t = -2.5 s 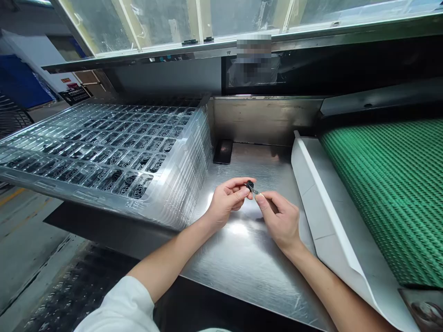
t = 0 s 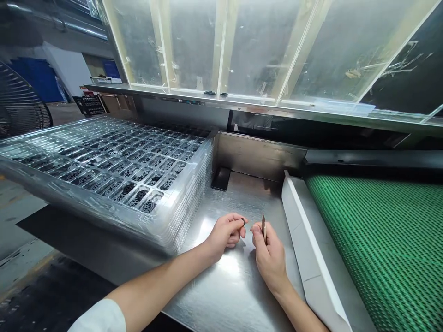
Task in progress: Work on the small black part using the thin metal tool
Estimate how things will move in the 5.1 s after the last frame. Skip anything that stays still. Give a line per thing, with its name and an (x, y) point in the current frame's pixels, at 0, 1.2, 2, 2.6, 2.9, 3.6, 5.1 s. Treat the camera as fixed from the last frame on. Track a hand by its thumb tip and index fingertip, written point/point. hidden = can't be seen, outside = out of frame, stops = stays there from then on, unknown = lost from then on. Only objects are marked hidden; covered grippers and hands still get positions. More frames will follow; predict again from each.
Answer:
small black plastic part: (244, 221) (232, 237) (239, 228) (244, 227) (244, 227) (248, 225) (250, 225)
thin metal tool: (264, 229) (241, 244) (260, 233) (263, 228) (260, 233) (266, 232) (267, 232)
left hand: (247, 221)/(246, 223) (237, 218)/(236, 221) (245, 221)/(241, 224) (246, 220)/(241, 228) (245, 218)/(244, 227) (249, 221)/(250, 221) (254, 228)/(251, 222)
right hand: (256, 226)/(253, 236) (236, 242)/(230, 234) (246, 228)/(245, 227) (249, 225)/(245, 223) (246, 227)/(246, 221) (250, 223)/(255, 215) (253, 223)/(253, 220)

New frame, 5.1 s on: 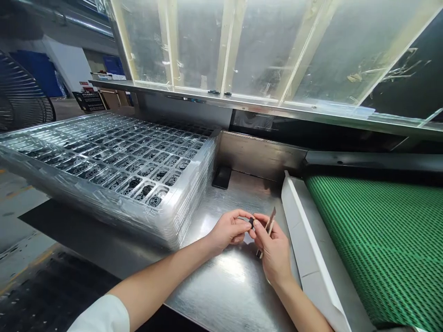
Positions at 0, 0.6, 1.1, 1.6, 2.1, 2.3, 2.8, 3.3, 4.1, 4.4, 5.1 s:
small black plastic part: (251, 222) (250, 216) (250, 214) (250, 214) (249, 213) (250, 214) (250, 214) (253, 219) (247, 217) (248, 218) (242, 218)
thin metal tool: (268, 229) (267, 226) (255, 224) (254, 224) (254, 222) (254, 223) (256, 221) (265, 229) (262, 229) stops
left hand: (256, 225)/(252, 219) (252, 218)/(250, 215) (251, 216)/(250, 213) (252, 216)/(249, 212) (253, 215)/(249, 212) (254, 217)/(249, 212) (253, 216)/(250, 213) (256, 222)/(254, 219) (253, 217)/(248, 219) stops
right hand: (255, 220)/(254, 217) (260, 218)/(254, 216) (257, 224)/(248, 233) (255, 224)/(248, 232) (256, 222)/(250, 233) (256, 223)/(249, 233) (258, 223)/(251, 233) (255, 223)/(253, 230) (253, 223)/(251, 232) stops

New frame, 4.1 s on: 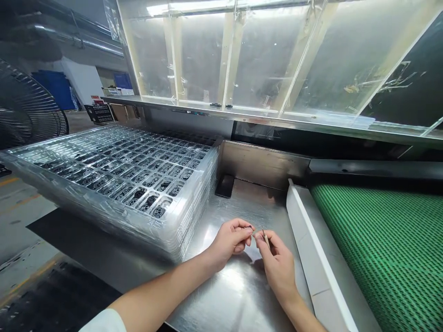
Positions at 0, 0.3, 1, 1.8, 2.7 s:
left hand: (256, 228)/(252, 230) (256, 229)/(252, 231) (255, 231)/(247, 232) (259, 236)/(253, 236) (250, 235)/(251, 235)

